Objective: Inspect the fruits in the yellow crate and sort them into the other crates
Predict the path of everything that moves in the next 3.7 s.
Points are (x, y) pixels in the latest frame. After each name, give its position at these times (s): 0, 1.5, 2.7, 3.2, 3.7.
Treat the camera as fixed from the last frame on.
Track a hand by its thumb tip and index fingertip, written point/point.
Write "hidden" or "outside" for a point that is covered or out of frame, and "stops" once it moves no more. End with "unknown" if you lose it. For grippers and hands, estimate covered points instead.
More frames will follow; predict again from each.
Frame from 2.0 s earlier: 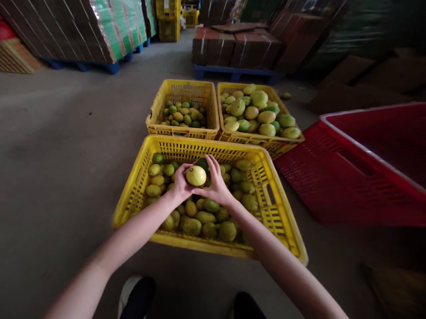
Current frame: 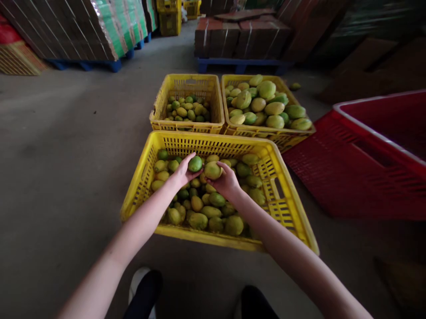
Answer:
large pale yellow lemon: (212, 170) (217, 179) (216, 174) (218, 174) hidden
round green lemon: (194, 164) (187, 164) (192, 165) (197, 171) (201, 178)
left hand: (195, 153)/(197, 156) (181, 159)/(185, 157) (187, 157)/(193, 158) (193, 161)/(200, 162) (198, 168)/(201, 168)

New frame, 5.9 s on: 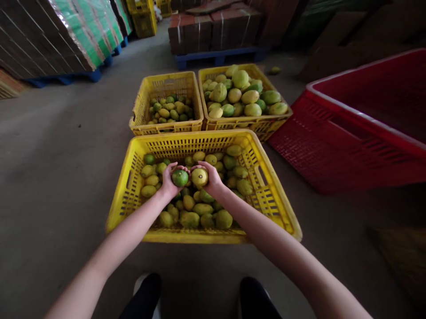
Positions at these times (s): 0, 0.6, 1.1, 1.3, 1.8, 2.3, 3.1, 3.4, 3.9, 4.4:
large pale yellow lemon: (199, 176) (205, 165) (201, 170) (201, 171) (203, 171) (208, 166) (198, 172) (204, 182) (226, 122) (220, 73)
round green lemon: (180, 177) (175, 167) (174, 167) (174, 169) (174, 169) (189, 200) (180, 196) hidden hidden hidden
left hand: (177, 164)/(178, 166) (170, 163)/(176, 157) (168, 163)/(173, 155) (168, 163)/(174, 155) (168, 163)/(173, 155) (191, 188)/(191, 184) unknown
right hand: (198, 162)/(195, 165) (206, 156)/(198, 159) (207, 154)/(197, 156) (208, 156)/(200, 158) (207, 158)/(198, 157) (213, 156)/(209, 153) (207, 160)/(204, 160) (209, 165)/(208, 168) (224, 102)/(225, 102) (221, 51)/(217, 58)

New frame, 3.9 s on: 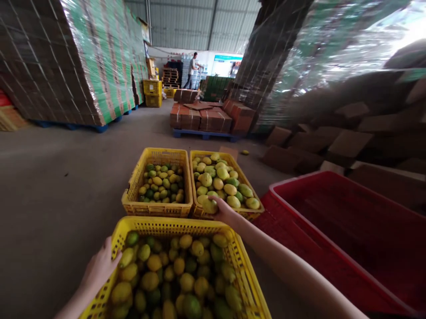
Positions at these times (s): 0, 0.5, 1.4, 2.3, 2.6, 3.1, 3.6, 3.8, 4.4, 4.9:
large pale yellow lemon: (210, 206) (205, 160) (197, 162) stops
bright yellow lemon: hidden hidden hidden hidden hidden hidden hidden (161, 314) (165, 235) (164, 244)
oval greenish-yellow lemon: hidden hidden (195, 249) (205, 278) (205, 277) (202, 278) (201, 275) (202, 274) (182, 262) (182, 271)
left hand: (117, 247)/(116, 245) (116, 250)/(115, 243) (116, 248)/(113, 241) (115, 248)/(110, 235) (120, 252)/(122, 233) (154, 309)/(165, 304) outside/(166, 303) outside/(164, 299) (164, 237)/(170, 243) (168, 245)/(164, 247)
right hand: (208, 196)/(209, 197) (206, 153)/(204, 155) (195, 258)/(192, 246) (199, 289)/(204, 269) (199, 287)/(201, 268) (198, 289)/(199, 268) (197, 287)/(199, 268) (197, 286)/(198, 269) (182, 245)/(177, 255) (181, 259)/(180, 265)

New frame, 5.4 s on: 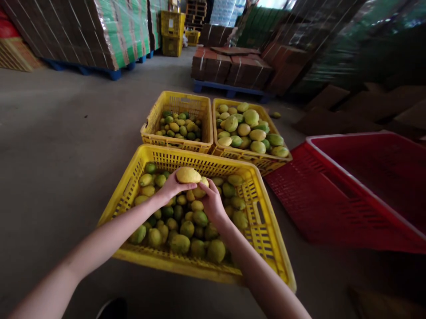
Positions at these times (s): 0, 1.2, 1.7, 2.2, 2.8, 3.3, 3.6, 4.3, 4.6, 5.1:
bright yellow lemon: (188, 175) (182, 176) (177, 178) (179, 183) (173, 180) (182, 190) (175, 194) (175, 185) stops
oval greenish-yellow lemon: (202, 186) (199, 179) (193, 183) (196, 189) (201, 195) (190, 181) (185, 184) (192, 189) (190, 188) (198, 193)
left hand: (197, 184)/(190, 170) (185, 163)/(188, 171) (176, 162)/(179, 173) (180, 168)/(184, 175) (170, 171)/(178, 171) (183, 175)/(191, 175) (178, 172)/(192, 172) (176, 168)/(177, 176) (173, 168)/(176, 173) (171, 175)/(178, 174)
right hand: (199, 181)/(200, 180) (201, 178)/(200, 175) (187, 191)/(197, 177) (198, 180)/(196, 182) (206, 187)/(197, 186) (180, 193)/(188, 174) (171, 202)/(172, 182) (185, 193)/(193, 183) (183, 195)/(190, 181) (197, 179)/(196, 185)

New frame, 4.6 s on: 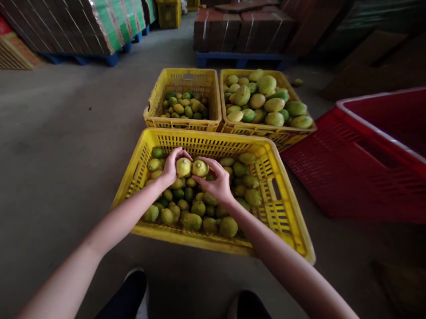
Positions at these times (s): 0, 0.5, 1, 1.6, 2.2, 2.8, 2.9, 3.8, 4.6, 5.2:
bright yellow lemon: (183, 167) (185, 166) (184, 164) (189, 169) (187, 162) (184, 163) (183, 162) (190, 156) (189, 153) (192, 151)
oval greenish-yellow lemon: (200, 168) (208, 173) (206, 174) (211, 177) (209, 174) (209, 173) (210, 172) (211, 162) stops
left hand: (180, 150)/(184, 155) (179, 158)/(186, 156) (183, 160)/(189, 154) (188, 156)/(197, 156) (185, 153)/(193, 157) (182, 152)/(191, 154) (181, 152)/(191, 152) (200, 163)/(191, 151) (194, 166)/(191, 142) (200, 164)/(189, 140)
right hand: (193, 175)/(199, 161) (207, 159)/(206, 165) (206, 162)/(204, 166) (211, 161)/(207, 168) (208, 161)/(205, 166) (210, 163)/(201, 165) unknown

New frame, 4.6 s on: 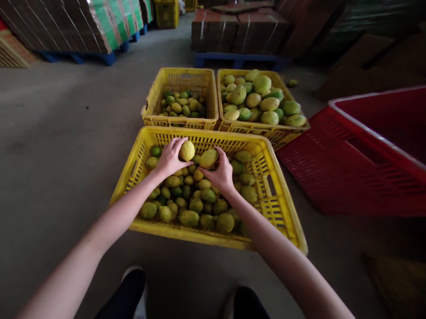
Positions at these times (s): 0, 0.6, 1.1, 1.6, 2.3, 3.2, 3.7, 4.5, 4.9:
bright yellow lemon: (187, 151) (189, 148) (193, 155) (193, 158) (189, 155) (193, 153) (185, 159) stops
oval greenish-yellow lemon: (208, 159) (207, 159) (208, 159) (208, 158) (204, 159) (207, 159) (208, 168) (203, 175) (204, 173)
left hand: (192, 164)/(189, 140) (197, 161)/(187, 138) (200, 171)/(193, 145) (201, 173)/(195, 146) (192, 166)/(193, 144) (198, 168)/(197, 144) (185, 147)/(191, 151) (179, 147)/(185, 150) (180, 151)/(191, 150)
right hand: (198, 167)/(212, 148) (198, 168)/(211, 150) (198, 168)/(212, 151) (195, 170)/(212, 149) (194, 170)/(212, 149) (197, 168)/(212, 152) (211, 151)/(205, 161) (206, 154)/(197, 166) (204, 157)/(197, 165)

